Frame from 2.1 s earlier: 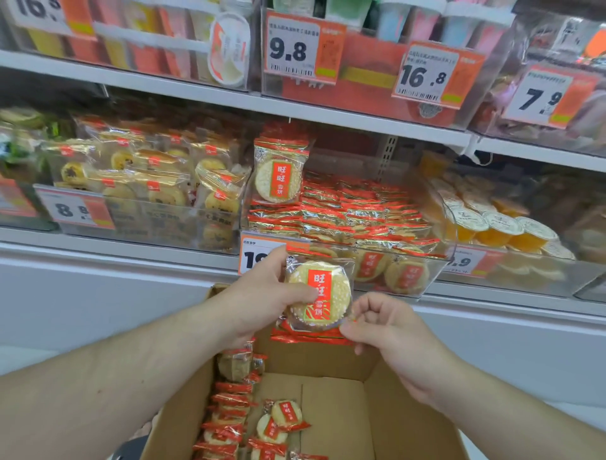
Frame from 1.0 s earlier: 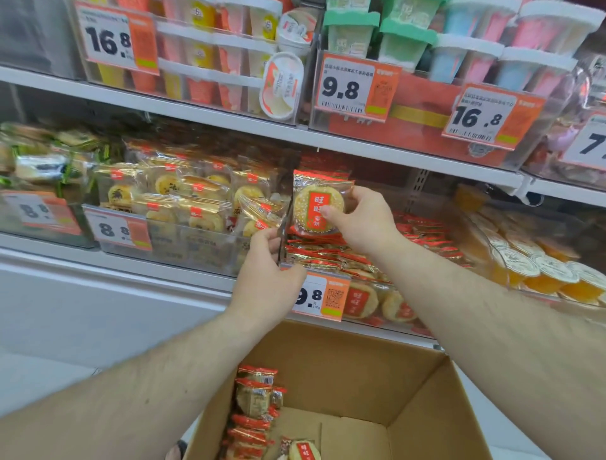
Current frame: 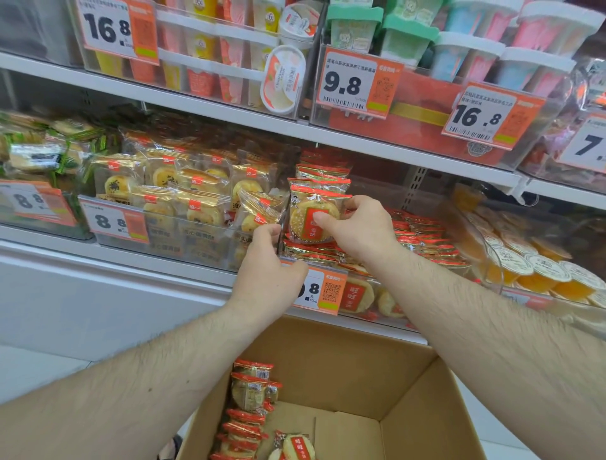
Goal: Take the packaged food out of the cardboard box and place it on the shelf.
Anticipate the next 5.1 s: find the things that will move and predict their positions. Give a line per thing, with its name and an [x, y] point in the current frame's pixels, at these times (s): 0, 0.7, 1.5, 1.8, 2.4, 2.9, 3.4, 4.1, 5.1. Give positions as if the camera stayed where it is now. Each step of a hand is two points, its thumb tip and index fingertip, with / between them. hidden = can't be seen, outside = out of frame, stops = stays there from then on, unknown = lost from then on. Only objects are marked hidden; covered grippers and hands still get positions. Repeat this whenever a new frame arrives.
red-trimmed rice cracker packet: hidden hidden hidden hidden outside outside [297, 428] [300, 418] hidden
red-trimmed rice cracker packet: hidden hidden hidden hidden outside outside outside outside [407, 324]
left hand: [303, 258]/[285, 226] [302, 261]/[287, 228] [302, 260]/[284, 222] [324, 290]/[329, 272] [304, 440]/[314, 431] [303, 441]/[313, 410] [293, 425]/[315, 375] [285, 417]/[321, 379] [393, 324]/[393, 258]
right hand: [315, 209]/[334, 204] [319, 204]/[333, 219] [320, 212]/[343, 223] [340, 232]/[351, 221] outside outside outside outside [402, 308]/[400, 303]

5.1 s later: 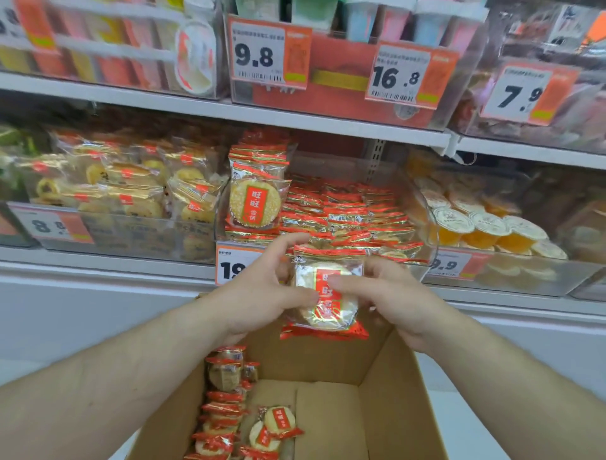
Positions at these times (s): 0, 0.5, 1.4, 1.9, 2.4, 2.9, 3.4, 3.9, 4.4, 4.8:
red-trimmed rice cracker packet: [326, 294] [345, 199] [307, 167] stops
red-trimmed rice cracker packet: outside outside outside outside outside outside outside [275, 457] [249, 444] [253, 433]
left hand: [319, 295]/[318, 232] [287, 194]/[292, 157] [274, 187]/[265, 156] [280, 188]/[266, 143] [294, 228]/[294, 192] [289, 364]/[298, 329] [285, 411]/[293, 381] [279, 442]/[274, 380] [252, 431]/[278, 407] [252, 408]/[282, 394]
right hand: [325, 280]/[329, 275] [342, 202]/[355, 209] [310, 162]/[322, 170] [321, 166]/[318, 173] [318, 200]/[317, 185] [315, 353]/[307, 354] outside outside/[290, 452] outside outside

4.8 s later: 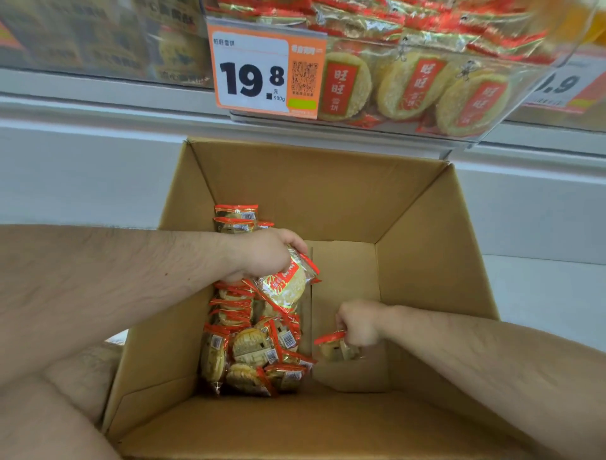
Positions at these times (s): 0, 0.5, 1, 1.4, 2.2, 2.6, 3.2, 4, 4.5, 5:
red-trimmed rice cracker packet: [284, 283] [328, 194] hidden hidden hidden hidden hidden hidden hidden hidden
red-trimmed rice cracker packet: [336, 347] [380, 161] [340, 129] [366, 111] outside outside outside stops
red-trimmed rice cracker packet: [297, 271] [297, 271] [297, 271] [297, 271] [297, 271] [297, 271] [297, 271] [297, 271] [297, 266] [266, 215]
left hand: [277, 262]/[309, 250] [308, 191]/[343, 152] [348, 135]/[344, 83] [366, 121]/outside [312, 22]/outside [307, 27]/outside [309, 16]/outside [281, 227]/[291, 219] [271, 232]/[279, 228] [275, 222]/[283, 183]
right hand: [354, 335]/[348, 336] [430, 185]/[417, 169] [392, 188]/[366, 141] [376, 119]/[359, 103] outside outside outside [316, 243]/[311, 247] [300, 274]/[299, 279] [272, 237]/[261, 235]

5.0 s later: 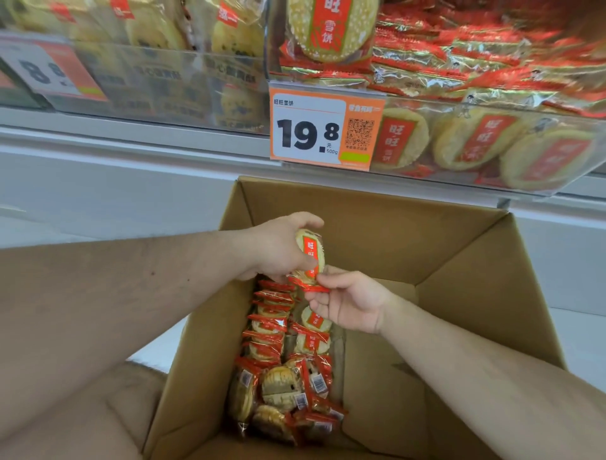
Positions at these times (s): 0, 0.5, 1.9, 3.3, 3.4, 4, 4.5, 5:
red-trimmed rice cracker packet: [309, 256] [292, 250] hidden hidden hidden hidden hidden hidden
red-trimmed rice cracker packet: [316, 318] [314, 316] [396, 151] outside outside outside outside outside
left hand: [317, 264]/[327, 223] [281, 287]/[311, 240] [399, 140]/[413, 143] [377, 36]/outside [347, 48]/outside [330, 71]/outside [331, 70]/outside [365, 197]/[388, 179]
right hand: [313, 278]/[301, 273] [301, 309]/[319, 325] [486, 155]/[471, 202] outside outside outside outside [414, 91]/[407, 95]

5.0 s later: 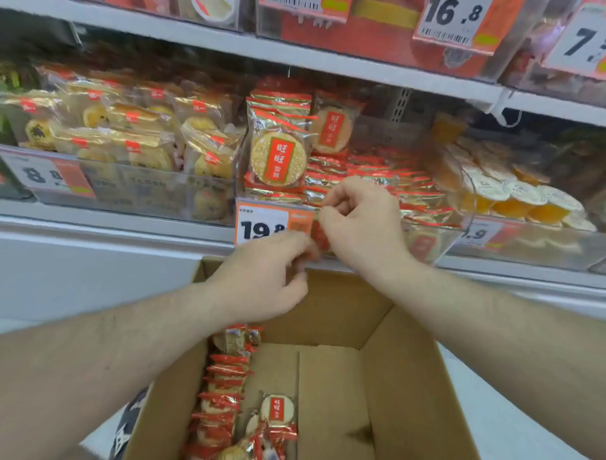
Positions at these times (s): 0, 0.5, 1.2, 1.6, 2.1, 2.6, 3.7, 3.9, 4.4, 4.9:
red-trimmed rice cracker packet: [277, 410] [276, 407] [262, 333] [255, 339] [267, 321] [305, 302] hidden hidden hidden hidden
red-trimmed rice cracker packet: hidden hidden [263, 414] [265, 420] [303, 352] [356, 286] [363, 234] [382, 157] [340, 130] [331, 136]
left hand: [303, 272]/[316, 261] [254, 357]/[265, 344] [272, 338]/[277, 294] [251, 342]/[274, 313] [259, 316]/[287, 295] [291, 297]/[318, 266] [331, 228]/[307, 153] [281, 192]/[256, 139] [284, 202]/[251, 151] [278, 203]/[253, 156]
right hand: [327, 209]/[323, 212] [285, 403]/[293, 405] [265, 353]/[250, 349] [270, 449]/[271, 438] [322, 370]/[325, 361] [378, 314]/[380, 319] [363, 237]/[361, 241] [385, 161]/[385, 173] [342, 125]/[348, 129] [333, 132]/[339, 144]

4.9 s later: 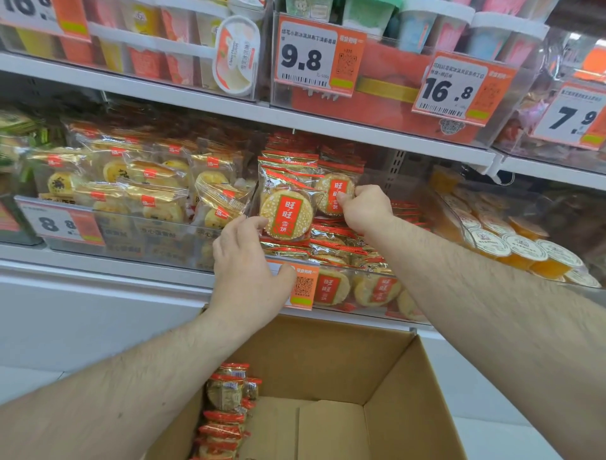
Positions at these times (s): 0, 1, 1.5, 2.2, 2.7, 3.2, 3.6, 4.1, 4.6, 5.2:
red-trimmed rice cracker packet: outside outside outside [248, 421] [256, 417] [270, 389] hidden hidden hidden hidden
red-trimmed rice cracker packet: hidden outside outside outside outside [353, 368] [334, 361] [344, 349] [381, 207] [337, 202]
left hand: [284, 261]/[262, 217] [265, 416]/[274, 407] [264, 410]/[268, 405] [244, 413]/[267, 393] [242, 412]/[274, 392] [255, 387]/[297, 335] [305, 386]/[328, 308] [340, 364]/[344, 259] [282, 264]/[250, 209] [283, 273]/[254, 215]
right hand: [337, 190]/[342, 201] [293, 441]/[289, 449] outside outside outside [369, 395]/[380, 409] [351, 398]/[357, 402] [351, 352]/[355, 314] [382, 211]/[387, 196] [340, 197]/[347, 202]

